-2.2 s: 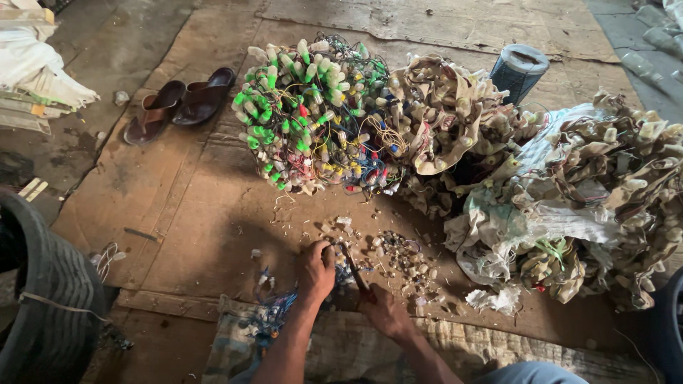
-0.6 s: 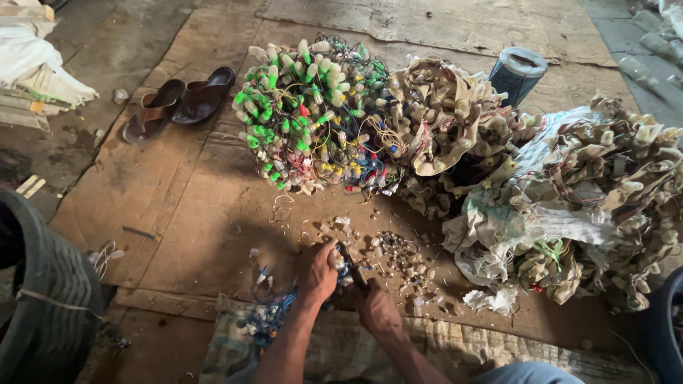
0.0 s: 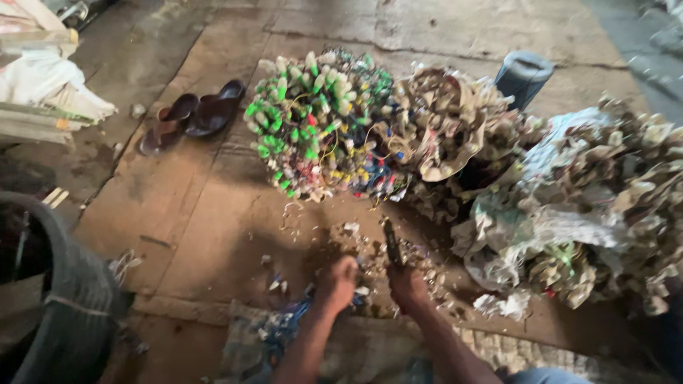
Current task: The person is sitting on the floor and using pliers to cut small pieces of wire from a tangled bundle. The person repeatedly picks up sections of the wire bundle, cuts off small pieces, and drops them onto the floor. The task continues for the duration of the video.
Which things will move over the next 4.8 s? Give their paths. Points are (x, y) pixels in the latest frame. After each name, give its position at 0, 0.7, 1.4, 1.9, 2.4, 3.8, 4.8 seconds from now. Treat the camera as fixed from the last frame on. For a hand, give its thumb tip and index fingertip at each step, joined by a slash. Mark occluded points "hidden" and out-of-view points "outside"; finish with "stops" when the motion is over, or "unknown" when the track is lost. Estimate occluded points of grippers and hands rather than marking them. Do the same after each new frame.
red-handled pliers: (396, 259) (387, 286) (391, 319) stops
small tangled blue wire bundle: (299, 314) (317, 296) (318, 293) (326, 286) (305, 300) stops
left hand: (353, 265)/(352, 266) (329, 245)/(330, 247) (324, 242)/(328, 245) (307, 233)/(308, 237) (356, 270)/(355, 262) (349, 268)/(348, 265) (352, 260)/(351, 255)
right hand: (388, 266)/(390, 285) (381, 298)/(379, 294) (330, 292)/(334, 277) (373, 254)/(364, 267) (371, 258)/(368, 264) (375, 255)/(369, 258) (377, 277)/(385, 280)

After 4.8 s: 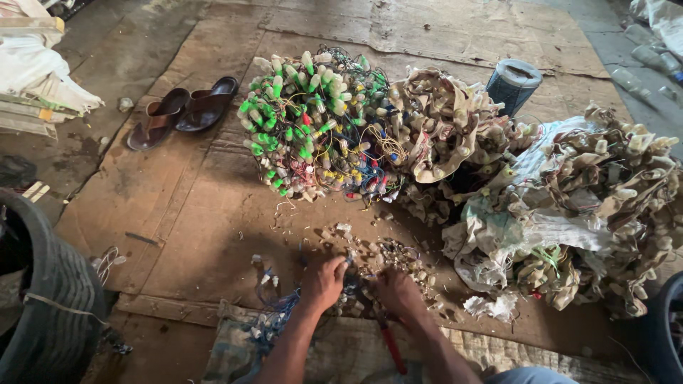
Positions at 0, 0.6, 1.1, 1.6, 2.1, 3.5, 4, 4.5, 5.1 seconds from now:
red-handled pliers: (384, 325) (374, 328) (365, 302) (363, 297) (361, 298) (369, 315) stops
small tangled blue wire bundle: (295, 307) (293, 310) (286, 313) (285, 313) (286, 314) (310, 281) (292, 297) (291, 299) (289, 303)
left hand: (345, 264)/(344, 259) (337, 259)/(335, 255) (331, 262)/(332, 257) (333, 268)/(336, 260) (333, 270)/(337, 258) (301, 253)/(297, 250) (345, 271)/(348, 264) (349, 271)/(347, 267) (348, 267)/(347, 259)
right hand: (370, 281)/(378, 283) (380, 317)/(378, 318) (375, 322)/(370, 313) (370, 318)/(366, 308) (352, 308)/(361, 326) (370, 252)/(367, 251) (364, 258)/(364, 267) (361, 261)/(358, 263) (369, 265)/(370, 257)

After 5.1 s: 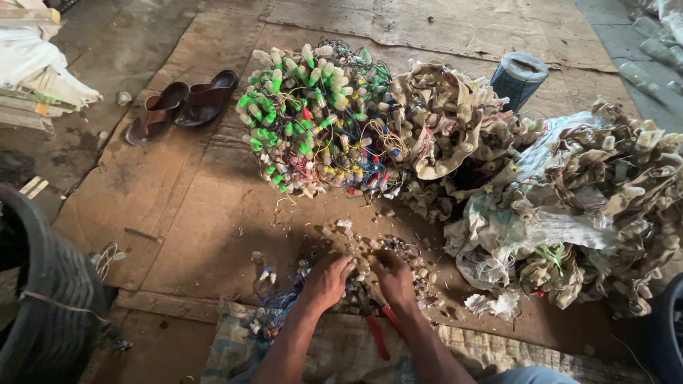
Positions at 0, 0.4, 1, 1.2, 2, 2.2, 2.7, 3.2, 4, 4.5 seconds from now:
red-handled pliers: (374, 314) (374, 314) (372, 323) (374, 322) (370, 305) (366, 301) (365, 300) (367, 299) (372, 310) (374, 321)
left hand: (352, 265)/(351, 257) (343, 268)/(346, 249) (353, 265)/(351, 261) (352, 264)/(351, 259) (347, 262)/(345, 256) (343, 261)/(342, 256) (340, 266)/(337, 269) (345, 270)/(342, 272) (329, 247)/(327, 247) (328, 245)/(326, 242)
right hand: (374, 263)/(374, 255) (374, 261)/(368, 257) (374, 323)/(396, 324) (374, 316)/(389, 316) (370, 329)/(370, 317) (370, 328)/(372, 319) (371, 325)/(374, 319) (359, 316)/(368, 316) (382, 317)/(380, 316) (349, 257)/(349, 253)

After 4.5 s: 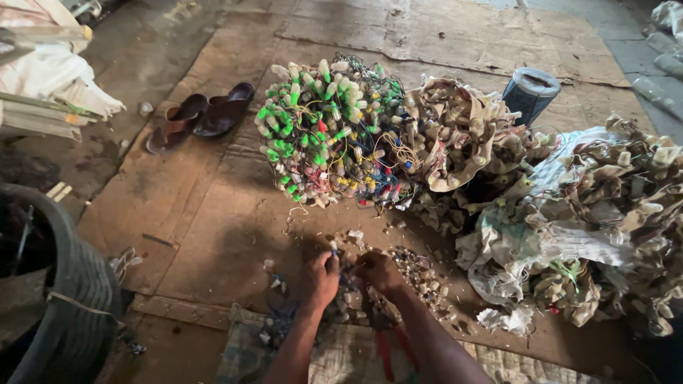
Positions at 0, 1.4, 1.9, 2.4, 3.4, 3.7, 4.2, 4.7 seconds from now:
red-handled pliers: (384, 327) (384, 327) (384, 327) (384, 327) (395, 321) (374, 316) (374, 312) (375, 309)
small tangled blue wire bundle: (302, 306) (305, 313) (304, 314) (299, 314) (296, 319) stops
left hand: (337, 257)/(335, 254) (357, 280)/(350, 281) (356, 282)/(352, 283) (363, 286)/(359, 285) (352, 278)/(347, 281) stops
right hand: (358, 269)/(357, 266) (373, 277)/(372, 268) (370, 280)/(369, 274) (372, 276)/(370, 272) (399, 334)/(394, 324) (385, 338)/(383, 336) (378, 332)/(380, 328) (368, 317)/(365, 332)

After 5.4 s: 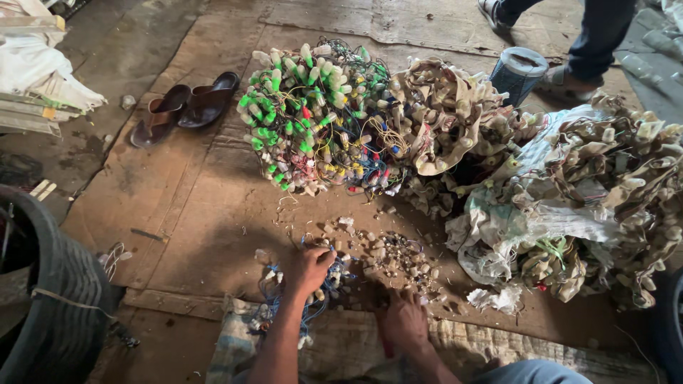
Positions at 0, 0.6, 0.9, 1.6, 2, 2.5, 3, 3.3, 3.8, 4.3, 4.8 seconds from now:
red-handled pliers: (384, 318) (439, 366) (439, 366) (439, 366) (439, 366) (439, 366) (439, 366) (439, 366) (439, 366) (439, 366) (396, 324)
small tangled blue wire bundle: (301, 292) (318, 282) (320, 279) (299, 292) (305, 293) (306, 296) (308, 293) (308, 294) (310, 293) stops
left hand: (336, 253)/(332, 252) (319, 296)/(324, 286) (291, 263)/(294, 255) (345, 298)/(345, 288) (354, 298)/(353, 292) (357, 298)/(355, 298) (358, 290)/(354, 291) (349, 290)/(354, 283) (351, 300)/(357, 280) (356, 291)/(357, 286) (346, 273)/(343, 273)
right hand: (377, 306)/(392, 285) (354, 307)/(358, 301) (355, 304)/(355, 292) (357, 294)/(354, 287) (362, 290)/(360, 289) (373, 287)/(366, 279) (380, 277)/(376, 278) (366, 288)/(367, 276) (366, 293)/(366, 287) (371, 283)/(367, 279) (385, 318)/(398, 330)

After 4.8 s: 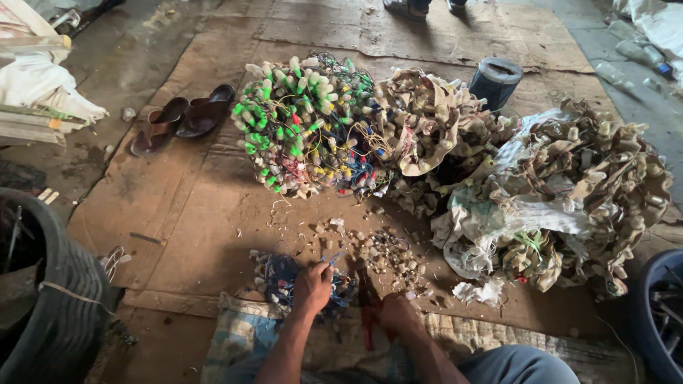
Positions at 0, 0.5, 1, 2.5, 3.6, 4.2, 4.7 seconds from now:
red-handled pliers: (369, 305) (355, 291) (345, 296) (371, 291) (373, 311) stops
small tangled blue wire bundle: (299, 284) (298, 287) (295, 288) (308, 291) (285, 282) stops
left hand: (331, 268)/(329, 269) (319, 265)/(321, 271) (320, 266)/(324, 273) (302, 269)/(302, 267) (332, 270)/(335, 258) (340, 281)/(341, 264) (337, 283)/(340, 266)
right hand: (369, 311)/(382, 322) (357, 303)/(370, 315) (355, 315)/(368, 318) (371, 301)/(374, 315) (330, 300)/(323, 290) (351, 276)/(348, 277) (354, 282)/(351, 282)

